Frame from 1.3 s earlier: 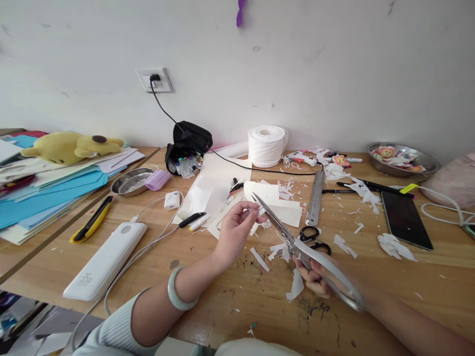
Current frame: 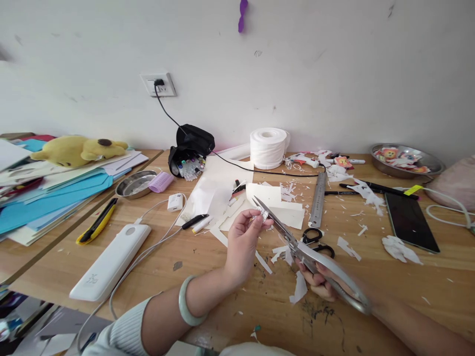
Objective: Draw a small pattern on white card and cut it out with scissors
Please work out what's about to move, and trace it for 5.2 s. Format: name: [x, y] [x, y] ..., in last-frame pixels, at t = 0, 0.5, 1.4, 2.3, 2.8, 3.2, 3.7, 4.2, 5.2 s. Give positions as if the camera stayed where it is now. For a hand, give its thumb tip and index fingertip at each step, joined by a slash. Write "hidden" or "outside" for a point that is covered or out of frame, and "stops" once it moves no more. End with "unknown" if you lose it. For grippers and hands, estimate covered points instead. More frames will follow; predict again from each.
right hand: [305, 253]/[299, 272] [309, 260]/[298, 271] [317, 265]/[299, 272] [328, 274]/[302, 276] [329, 276]/[302, 275] [320, 267]/[301, 274] [316, 266]/[301, 275] [325, 271]/[301, 273] [318, 268]/[300, 275]

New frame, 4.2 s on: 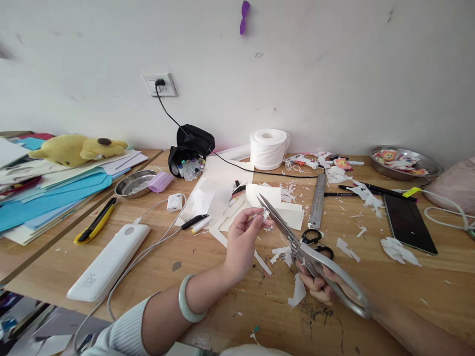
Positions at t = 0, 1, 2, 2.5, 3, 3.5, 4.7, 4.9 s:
right hand: [324, 272]/[301, 275] [318, 269]/[299, 276] [316, 260]/[301, 271] [321, 275]/[299, 277] [318, 272]/[298, 276] [312, 267]/[299, 277] [323, 274]/[301, 278] [320, 273]/[301, 277]

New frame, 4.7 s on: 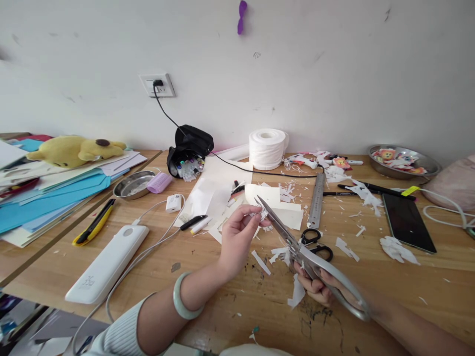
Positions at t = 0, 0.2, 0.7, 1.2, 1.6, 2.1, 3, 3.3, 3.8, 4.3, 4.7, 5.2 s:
small patterned white card cutout: [263, 214] [265, 216] [265, 215] [264, 214] [266, 216] [265, 216] [262, 211] [258, 208] stops
left hand: [261, 216]/[261, 211] [263, 217]/[263, 213] [262, 217]/[262, 212] [262, 215]/[262, 212] [264, 218]/[264, 213] [263, 217]/[263, 213] [261, 212]/[258, 208] [256, 210]/[254, 206] stops
right hand: [321, 274]/[300, 277] [319, 273]/[300, 277] [321, 269]/[299, 276] [321, 272]/[297, 276] [318, 268]/[299, 276] [313, 262]/[300, 275] [316, 272]/[299, 276] [317, 276]/[300, 276] [319, 272]/[299, 276] stops

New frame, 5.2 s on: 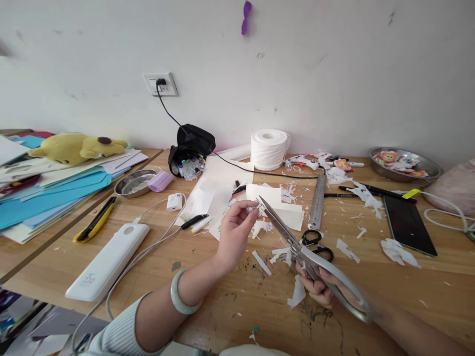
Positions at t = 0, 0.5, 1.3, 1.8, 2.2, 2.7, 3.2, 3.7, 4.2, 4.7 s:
large silver scissors: [303, 253] [303, 254] [302, 255] [302, 255] [303, 254] [303, 254] [302, 255] [303, 254] [303, 255] [305, 242]
left hand: [258, 210]/[256, 205] [258, 209]/[255, 205] [260, 212]/[260, 212] [261, 213]/[261, 213] [261, 212]/[261, 211] [258, 210]/[258, 210] [261, 213]/[261, 212] stops
right hand: [321, 273]/[301, 278] [318, 275]/[301, 277] [317, 273]/[300, 277] [316, 268]/[300, 278] [314, 270]/[298, 277] [319, 278]/[300, 277] [315, 279]/[300, 279] [311, 268]/[301, 277] [315, 273]/[300, 279] [318, 250]/[306, 270]

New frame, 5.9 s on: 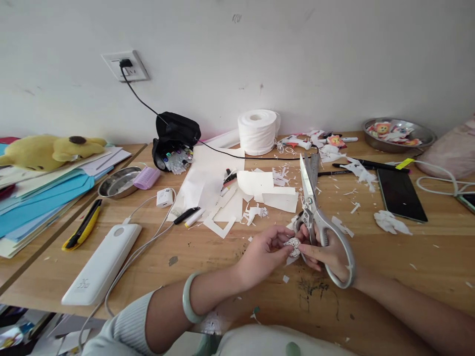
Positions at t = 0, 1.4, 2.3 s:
left hand: [302, 248]/[297, 237] [300, 248]/[294, 239] [301, 245]/[291, 247]

